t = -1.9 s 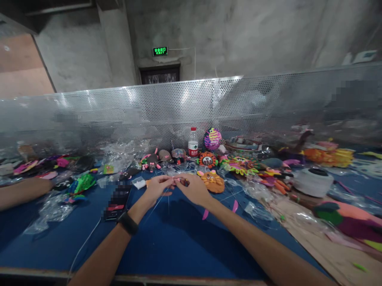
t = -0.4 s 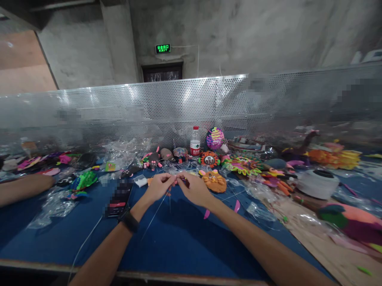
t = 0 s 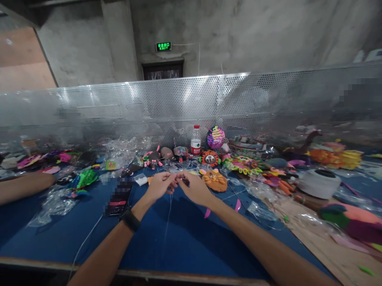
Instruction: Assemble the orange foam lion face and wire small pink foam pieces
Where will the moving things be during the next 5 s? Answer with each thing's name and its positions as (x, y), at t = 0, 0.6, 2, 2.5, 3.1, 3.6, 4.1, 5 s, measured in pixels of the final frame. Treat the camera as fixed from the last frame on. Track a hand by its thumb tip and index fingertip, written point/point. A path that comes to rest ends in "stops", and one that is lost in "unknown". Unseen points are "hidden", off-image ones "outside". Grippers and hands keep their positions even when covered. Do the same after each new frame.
thin silver wire: (171, 200) (164, 200) (166, 199) (165, 199) (164, 198) (169, 196) (164, 197) (161, 202)
left hand: (178, 173)/(177, 180) (179, 174)/(177, 181) (178, 170)/(175, 175) (176, 171)/(176, 177) (178, 171)/(177, 177) (179, 174)/(178, 175) (179, 173)/(178, 174) (174, 172)/(175, 171)
right hand: (178, 179)/(176, 179) (176, 179)/(176, 181) (175, 174)/(173, 177) (176, 175)/(175, 177) (179, 175)/(177, 174) (179, 175)/(177, 169) (181, 175)/(177, 173) (185, 172)/(184, 182)

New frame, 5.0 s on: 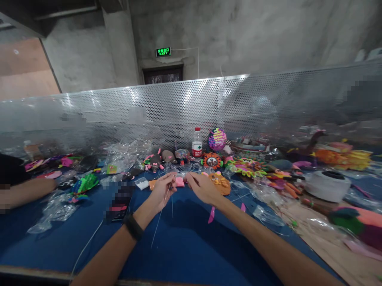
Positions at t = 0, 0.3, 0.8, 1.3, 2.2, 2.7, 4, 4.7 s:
thin silver wire: (163, 207) (163, 207) (165, 207) (165, 206) (166, 208) (165, 207) (169, 203) (171, 205)
left hand: (176, 175)/(176, 174) (176, 173)/(175, 175) (182, 177)/(181, 180) (178, 173)/(176, 187) (179, 173)/(178, 186) (178, 174)/(177, 185) (181, 176)/(177, 189) (182, 176)/(177, 189)
right hand: (186, 175)/(186, 185) (184, 175)/(187, 188) (182, 178)/(175, 175) (182, 178)/(178, 174) (183, 180)/(176, 179) (179, 177)/(181, 184) (182, 184)/(181, 186) (180, 182)/(182, 184)

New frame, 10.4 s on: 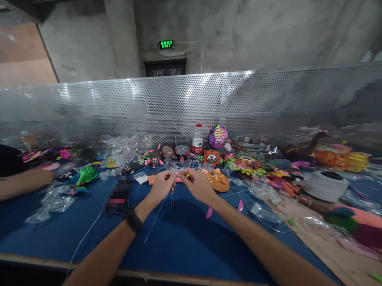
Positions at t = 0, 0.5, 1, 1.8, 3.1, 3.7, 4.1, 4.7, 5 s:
thin silver wire: (164, 200) (165, 200) (164, 202) (165, 200) (167, 199) (178, 200) (183, 200) (179, 199) (179, 199)

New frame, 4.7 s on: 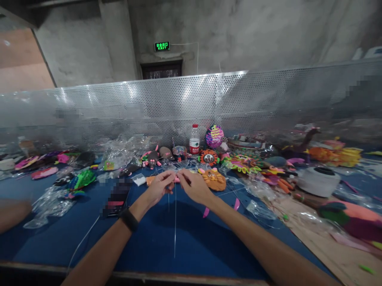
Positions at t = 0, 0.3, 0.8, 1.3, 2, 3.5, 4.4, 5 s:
thin silver wire: (176, 200) (176, 199) (173, 198) (180, 199) (170, 200) (165, 199) (172, 199) (171, 198)
left hand: (178, 174)/(176, 179) (178, 173)/(176, 179) (175, 170)/(174, 178) (177, 174)/(176, 179) (177, 176)/(174, 181) (176, 173)/(172, 184) stops
right hand: (178, 175)/(177, 182) (178, 175)/(177, 181) (179, 176)/(174, 174) (179, 176)/(173, 174) (181, 177)/(173, 177) (176, 178)/(174, 178) stops

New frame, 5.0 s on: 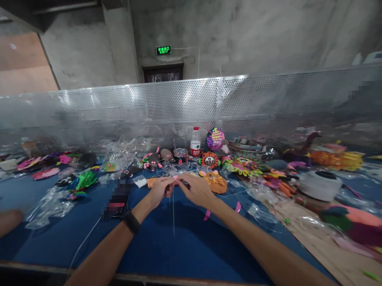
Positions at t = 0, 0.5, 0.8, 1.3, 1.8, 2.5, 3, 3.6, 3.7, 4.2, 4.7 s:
left hand: (177, 178)/(171, 187) (177, 178)/(171, 187) (176, 177)/(172, 186) (178, 176)/(174, 184) (179, 177)/(174, 183) stops

